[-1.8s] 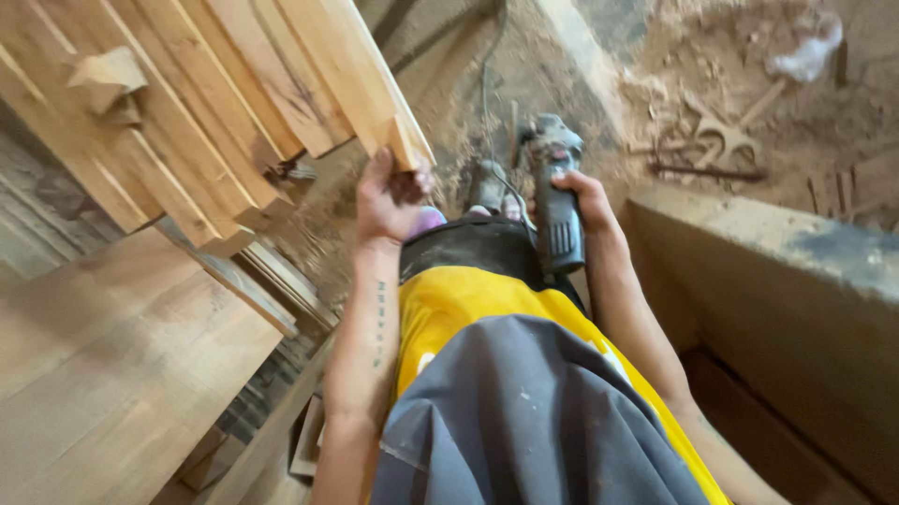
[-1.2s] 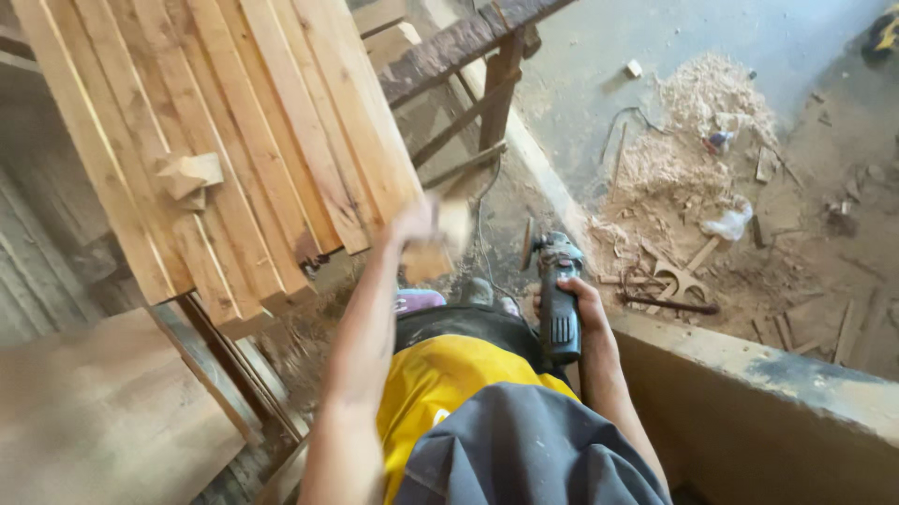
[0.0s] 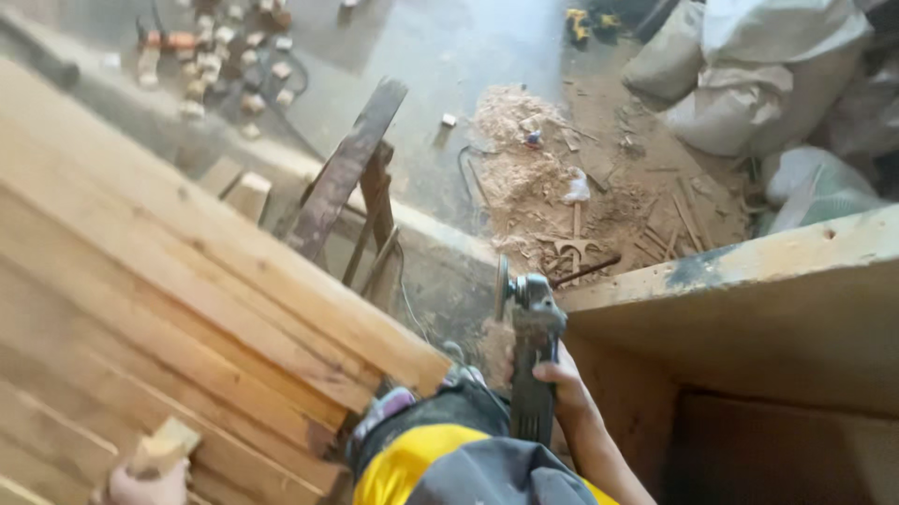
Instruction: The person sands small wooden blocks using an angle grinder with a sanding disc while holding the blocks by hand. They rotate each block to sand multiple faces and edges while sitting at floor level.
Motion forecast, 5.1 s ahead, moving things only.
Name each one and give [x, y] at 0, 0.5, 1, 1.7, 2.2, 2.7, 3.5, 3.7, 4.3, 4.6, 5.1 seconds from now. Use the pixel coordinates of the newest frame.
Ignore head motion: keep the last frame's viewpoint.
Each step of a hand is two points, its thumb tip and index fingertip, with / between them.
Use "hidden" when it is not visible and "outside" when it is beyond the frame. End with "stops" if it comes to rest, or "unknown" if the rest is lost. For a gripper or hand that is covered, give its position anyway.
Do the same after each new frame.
angle grinder with sanding disc: [534, 344] [579, 326] [621, 294] [586, 306] [540, 329] [485, 338] [477, 340] [483, 340] [468, 344] [479, 327] [498, 328]
pyramid-topped wooden block: [163, 447] [303, 384] [425, 405] [423, 369] [414, 346] [414, 364] stops
left hand: [217, 399]/[169, 396] [347, 388]/[307, 388] [417, 393]/[377, 398] [424, 381]/[390, 374] [435, 356]/[401, 339] [431, 368]/[394, 356] [432, 367]/[397, 359] [433, 367]/[397, 360] [426, 369]/[396, 360] [430, 373]/[397, 360] [438, 357]/[401, 379]
right hand: [544, 372]/[523, 340] [578, 353]/[557, 318] [618, 319]/[600, 262] [585, 335]/[576, 270] [543, 357]/[539, 290] [493, 358]/[479, 302] [483, 357]/[471, 305] [488, 358]/[473, 303] [475, 362]/[460, 307] [484, 345]/[474, 289] [498, 347]/[491, 293]

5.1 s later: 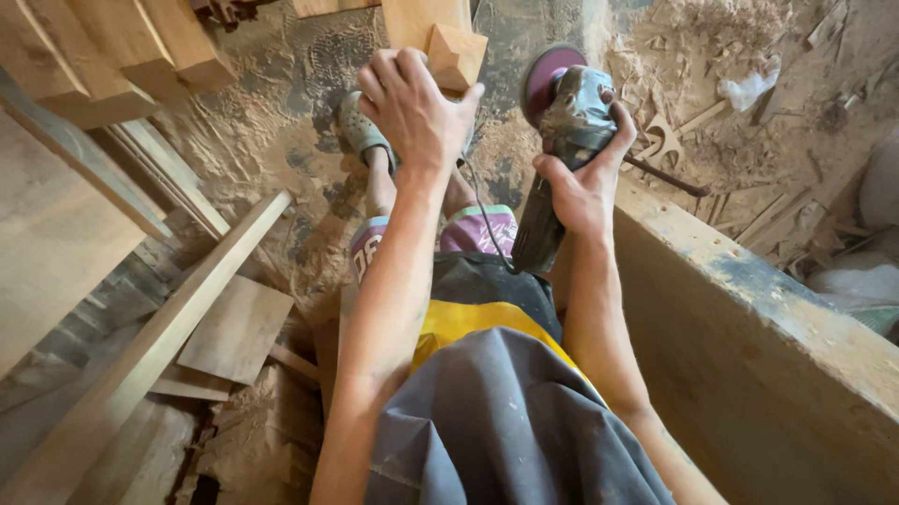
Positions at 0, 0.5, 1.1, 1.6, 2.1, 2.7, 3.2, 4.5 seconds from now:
angle grinder with sanding disc: [567, 143] [551, 122] [547, 115] [540, 115] [558, 123] [551, 121] [546, 111] [539, 126]
left hand: [476, 96]/[419, 65] [461, 85]/[441, 34] [459, 87]/[444, 32] [454, 87]/[444, 32] [456, 88]/[443, 31] [455, 85]/[434, 30] [449, 84]/[442, 32] [455, 91]/[437, 32]
right hand: [543, 160]/[613, 100] [528, 146]/[604, 69] [523, 138]/[596, 58] [519, 136]/[594, 56] [535, 141]/[610, 68] [527, 145]/[602, 69] [520, 134]/[594, 53] [519, 142]/[584, 68]

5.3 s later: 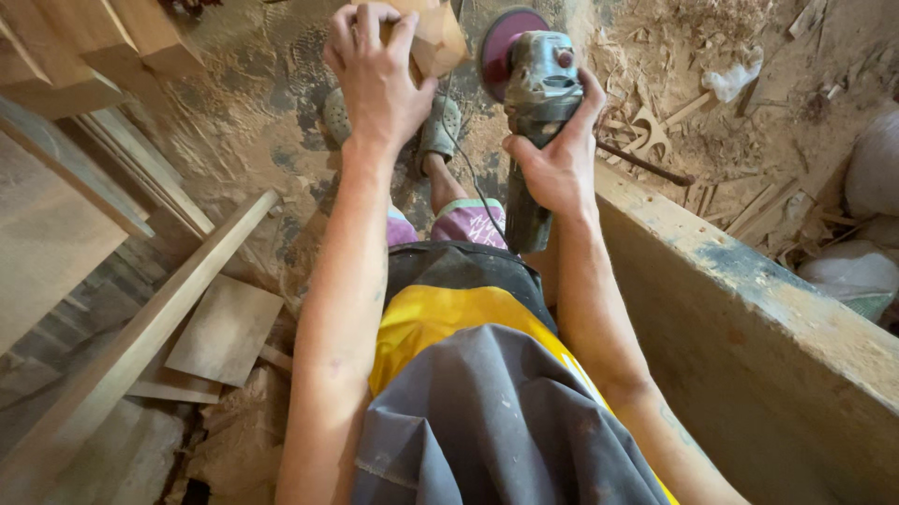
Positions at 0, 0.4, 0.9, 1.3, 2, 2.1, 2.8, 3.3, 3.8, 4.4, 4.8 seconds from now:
angle grinder with sanding disc: [538, 118] [519, 104] [533, 111] [521, 100] [544, 102] [546, 108] [514, 107] [523, 111] [543, 115] [518, 106] [511, 108]
pyramid-topped wooden block: [437, 41] [438, 48] [445, 53] [440, 47] [429, 40] [418, 28] [435, 45] [436, 46] [430, 41] [432, 44] [428, 48]
left hand: [435, 74]/[409, 17] [433, 81]/[416, 27] [441, 83]/[416, 31] [436, 82]/[420, 27] [400, 61]/[402, 1] [398, 50]/outside [432, 80]/[414, 27] [428, 80]/[415, 24] [401, 50]/outside [432, 74]/[408, 23] [435, 78]/[406, 24]
right hand: [517, 138]/[588, 65] [500, 129]/[566, 47] [514, 129]/[576, 52] [504, 125]/[570, 40] [522, 122]/[591, 52] [523, 126]/[593, 58] [496, 132]/[562, 51] [503, 130]/[565, 53] [520, 132]/[589, 65] [496, 127]/[563, 47] [491, 128]/[552, 50]

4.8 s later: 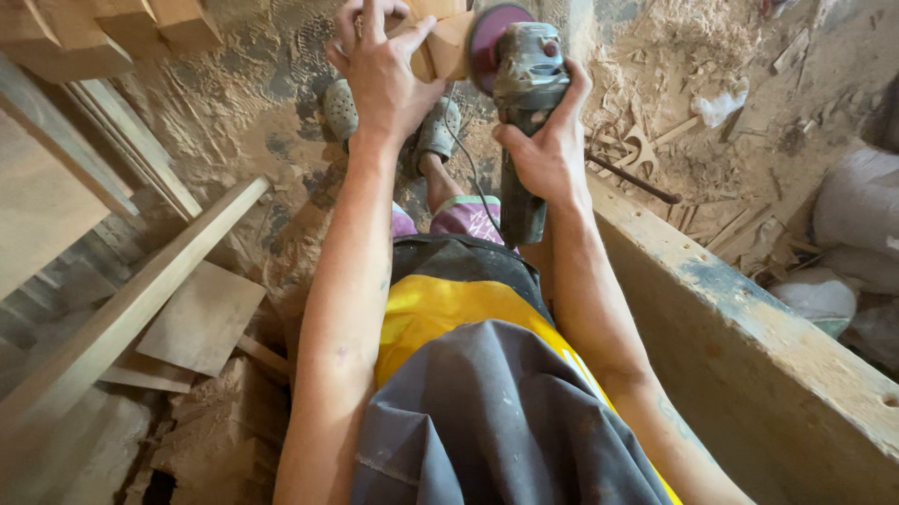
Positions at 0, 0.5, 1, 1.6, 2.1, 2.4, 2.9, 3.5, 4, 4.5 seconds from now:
angle grinder with sanding disc: [527, 112] [522, 107] [561, 112] [536, 109] [529, 112] [538, 112] [530, 118] [555, 126] [544, 165] [526, 156]
left hand: [452, 77]/[429, 20] [444, 76]/[430, 17] [435, 51]/outside [439, 82]/[431, 26] [442, 77]/[434, 32] [439, 80]/[434, 33] [442, 79]/[440, 29] [434, 78]/[433, 9] [435, 81]/[434, 24] [448, 87]/[452, 44]
right hand: [505, 130]/[571, 58] [502, 129]/[571, 56] [536, 130]/[611, 70] [513, 130]/[585, 55] [510, 131]/[577, 62] [512, 133]/[580, 65] [505, 133]/[573, 67] [533, 132]/[599, 79] [548, 150]/[535, 134] [535, 140]/[506, 138]

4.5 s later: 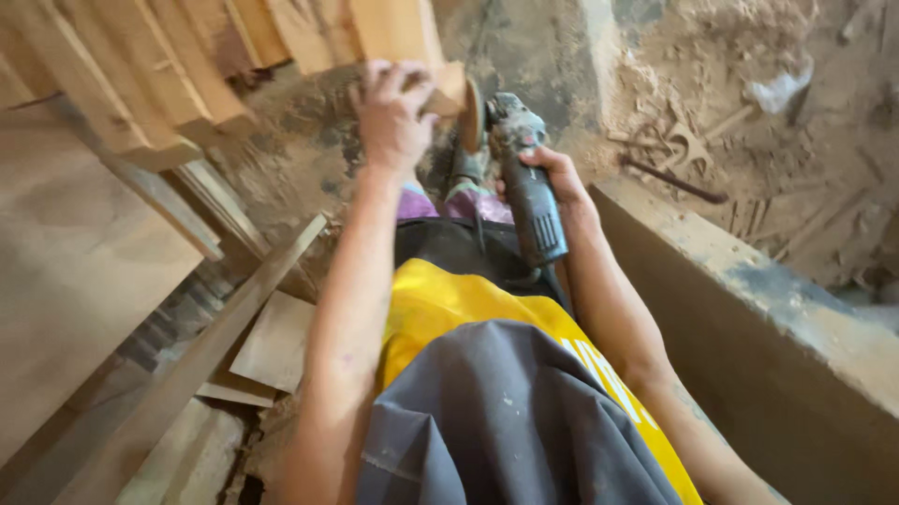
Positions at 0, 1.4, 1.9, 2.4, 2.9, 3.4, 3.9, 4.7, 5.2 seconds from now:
angle grinder with sanding disc: [523, 171] [522, 174] [529, 188] [527, 182] [527, 175] [531, 169] [533, 183] [524, 177] [522, 177]
pyramid-topped wooden block: [444, 88] [450, 99] [444, 99] [450, 102] [449, 106] [453, 109] [449, 90] [453, 111] [450, 110]
left hand: [439, 121]/[434, 84] [436, 129]/[439, 94] [440, 117]/[427, 65] [436, 128]/[443, 83] [428, 125]/[441, 93] [426, 112]/[443, 93] [420, 101]/[444, 49] [428, 123]/[446, 93] [431, 130]/[446, 94]
right hand: [528, 155]/[504, 156] [518, 158]/[500, 169] [531, 170]/[518, 165] [529, 163]/[506, 176] [523, 157]/[504, 166] [525, 148]/[508, 156] [531, 163]/[517, 160] [525, 158]/[502, 172] [520, 156]/[499, 168]

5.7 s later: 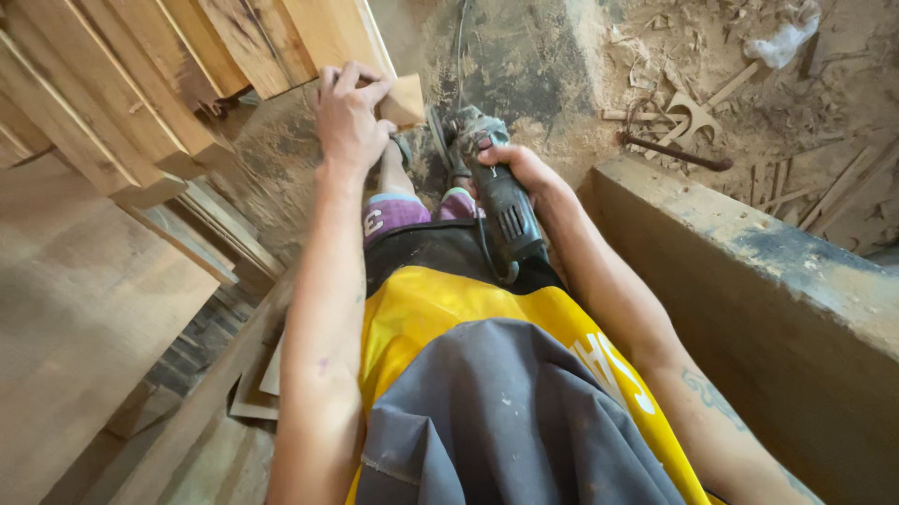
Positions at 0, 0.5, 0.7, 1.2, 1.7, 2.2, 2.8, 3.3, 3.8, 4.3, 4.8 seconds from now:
angle grinder with sanding disc: [494, 180] [496, 166] [492, 169] [486, 158] [482, 154] [498, 183] [497, 177] [495, 166] [491, 185] [531, 176] [542, 170]
pyramid-topped wooden block: [402, 101] [394, 110] [398, 112] [404, 114] [405, 116] [398, 92] [412, 115] [417, 120] [407, 106] [405, 120] [423, 180]
left hand: [385, 124]/[393, 87] [393, 136]/[381, 96] [390, 136]/[390, 101] [392, 136]/[396, 98] [386, 131]/[397, 102] [394, 116]/[402, 78] [400, 140]/[405, 101] [391, 127]/[411, 103] [402, 133]/[399, 86] [377, 161]/[419, 108] [412, 223]/[441, 131]
right hand: [486, 154]/[473, 166] [491, 146]/[477, 160] [487, 149]/[472, 163] [480, 139]/[464, 156] [477, 136]/[463, 149] [493, 162]/[478, 174] [494, 157]/[475, 169] [488, 144]/[470, 157] [488, 166]/[477, 161] [537, 154]/[512, 159] [550, 146]/[522, 148]

